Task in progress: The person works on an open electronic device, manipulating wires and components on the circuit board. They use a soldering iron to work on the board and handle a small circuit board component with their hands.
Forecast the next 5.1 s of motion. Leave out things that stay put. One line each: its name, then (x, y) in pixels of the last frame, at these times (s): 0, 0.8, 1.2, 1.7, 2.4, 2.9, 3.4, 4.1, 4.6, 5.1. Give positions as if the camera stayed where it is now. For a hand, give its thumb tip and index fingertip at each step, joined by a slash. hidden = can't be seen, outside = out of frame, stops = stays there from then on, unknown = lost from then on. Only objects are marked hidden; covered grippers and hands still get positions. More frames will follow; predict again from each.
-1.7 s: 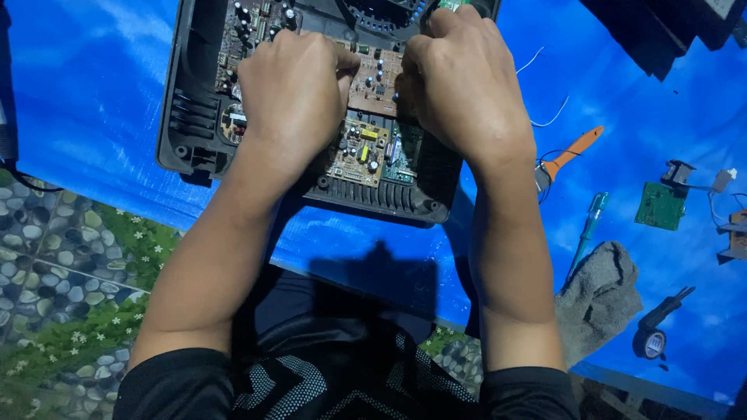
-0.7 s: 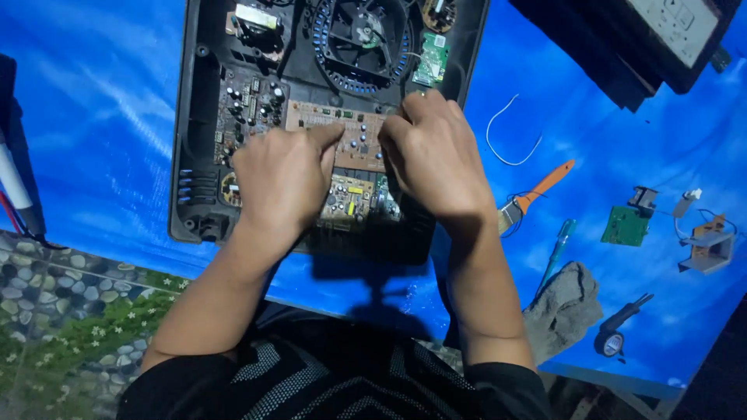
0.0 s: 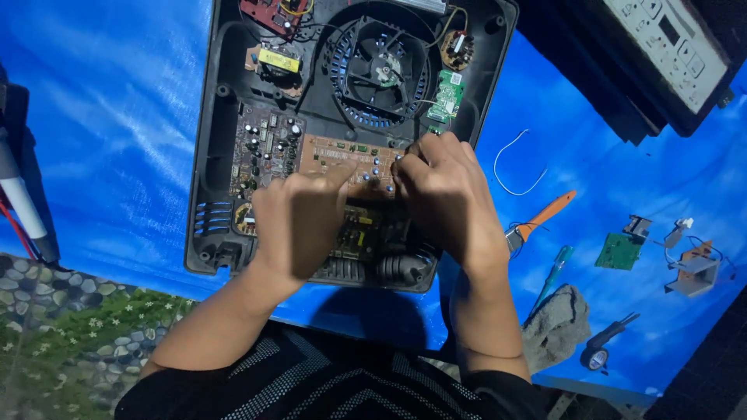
brown rectangular circuit board: (350, 167) (351, 172) (351, 173) (352, 172) (343, 179) (354, 182) (355, 185) (352, 172) stops
left hand: (338, 181)/(348, 167) (335, 187)/(350, 173) (338, 186)/(351, 174) (335, 183)/(348, 173) (378, 194)/(384, 183) (380, 191)/(390, 180) (347, 199)/(352, 185) (351, 204)/(345, 183) (366, 212)/(347, 190) (365, 210)/(347, 191)
right hand: (394, 166)/(403, 171) (393, 169)/(402, 172) (392, 172)/(398, 174) (392, 175)/(399, 182) (384, 185)/(396, 182) (400, 181)/(405, 180) (403, 178)/(406, 177) (392, 172)/(396, 172) stops

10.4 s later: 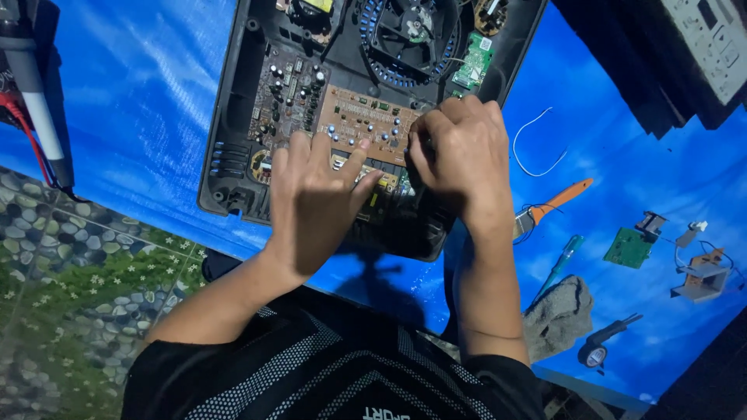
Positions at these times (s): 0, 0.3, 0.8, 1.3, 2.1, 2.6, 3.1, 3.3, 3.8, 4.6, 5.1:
brown rectangular circuit board: (368, 126) (368, 126) (365, 125) (365, 127) (364, 127) (360, 131) (360, 140) (360, 140) (365, 127) (367, 119) (369, 117)
left hand: (379, 164)/(363, 142) (378, 163)/(361, 143) (378, 158)/(362, 139) (380, 160)/(361, 140) (378, 159)/(362, 140) (379, 159)/(359, 141) (347, 169)/(332, 130) (261, 138)/(231, 98) (196, 121)/(160, 76) (198, 119)/(186, 85) (199, 117)/(188, 87)
right hand: (414, 131)/(423, 130) (414, 130)/(422, 130) (414, 129)/(421, 130) (413, 126)/(417, 129) (410, 123)/(412, 125) (391, 136)/(392, 129) (487, 109)/(484, 84) (463, 124)/(467, 96) (409, 157)/(418, 104) (411, 151)/(429, 115) (414, 152)/(433, 116)

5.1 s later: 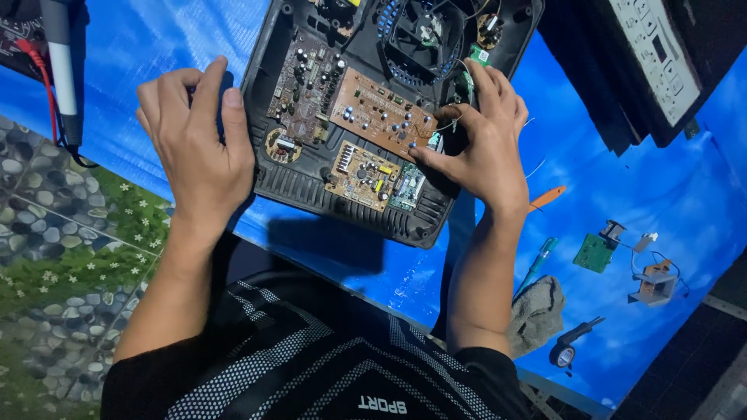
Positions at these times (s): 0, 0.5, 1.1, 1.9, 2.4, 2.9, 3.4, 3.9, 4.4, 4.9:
brown rectangular circuit board: (383, 114) (383, 112) (382, 112) (382, 112) (381, 111) (387, 111) (390, 109) (405, 100) stops
left hand: (236, 90)/(227, 62) (237, 90)/(230, 61) (240, 91)/(235, 64) (239, 88)/(237, 63) (238, 87)/(237, 65) (238, 86)/(238, 63) (238, 86)/(236, 61) (233, 86)/(231, 56) (204, 92)/(196, 45) (185, 138)/(181, 77)
right hand: (420, 152)/(439, 118) (420, 165)/(434, 111) (440, 172)/(449, 127) (429, 170)/(448, 123) (414, 158)/(429, 111) (420, 158)/(437, 111) (420, 159)/(438, 112) (434, 166)/(458, 104) (521, 145)/(562, 103) (620, 177)/(683, 147)

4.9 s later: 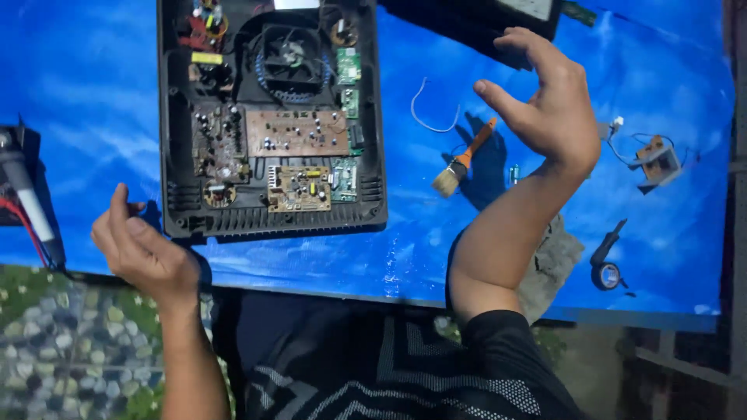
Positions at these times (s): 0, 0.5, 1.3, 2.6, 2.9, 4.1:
short white wire: (419, 121) (419, 121) (416, 117) (266, 321) (202, 303) (170, 309)
left hand: (133, 220)/(122, 186) (79, 240)/(91, 196) (172, 304)/(191, 268) (285, 285)/(300, 276) (183, 302)/(191, 290) (124, 318)/(134, 304)
right hand: (481, 90)/(503, 40) (504, 61)/(509, 33) (441, 70)/(441, 59) (298, 282)/(282, 246) (296, 274)/(276, 266) (213, 283)/(182, 279)

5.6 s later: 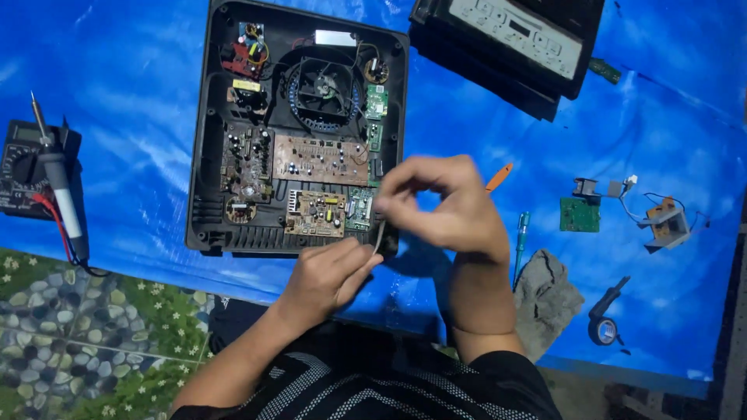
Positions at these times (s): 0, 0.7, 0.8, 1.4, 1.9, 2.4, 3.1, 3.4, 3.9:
short white wire: (381, 233) (396, 186) (397, 182) (322, 154) (259, 183) (296, 204) (313, 201) (314, 217) (313, 218)
left hand: (377, 257)/(377, 260) (370, 222)/(373, 230) (364, 215)/(369, 222) (297, 185)/(297, 200) (225, 198)/(234, 215) (285, 217)/(288, 229) (270, 220)/(282, 214) (294, 244)/(317, 243) (277, 243)/(294, 235)
right hand: (381, 202)/(377, 198) (422, 135)/(408, 120) (416, 140)/(406, 126) (363, 140)/(352, 136) (319, 179)/(300, 175) (302, 206)/(287, 186) (346, 186)/(337, 187) (326, 208)/(318, 211) (326, 209)/(318, 213)

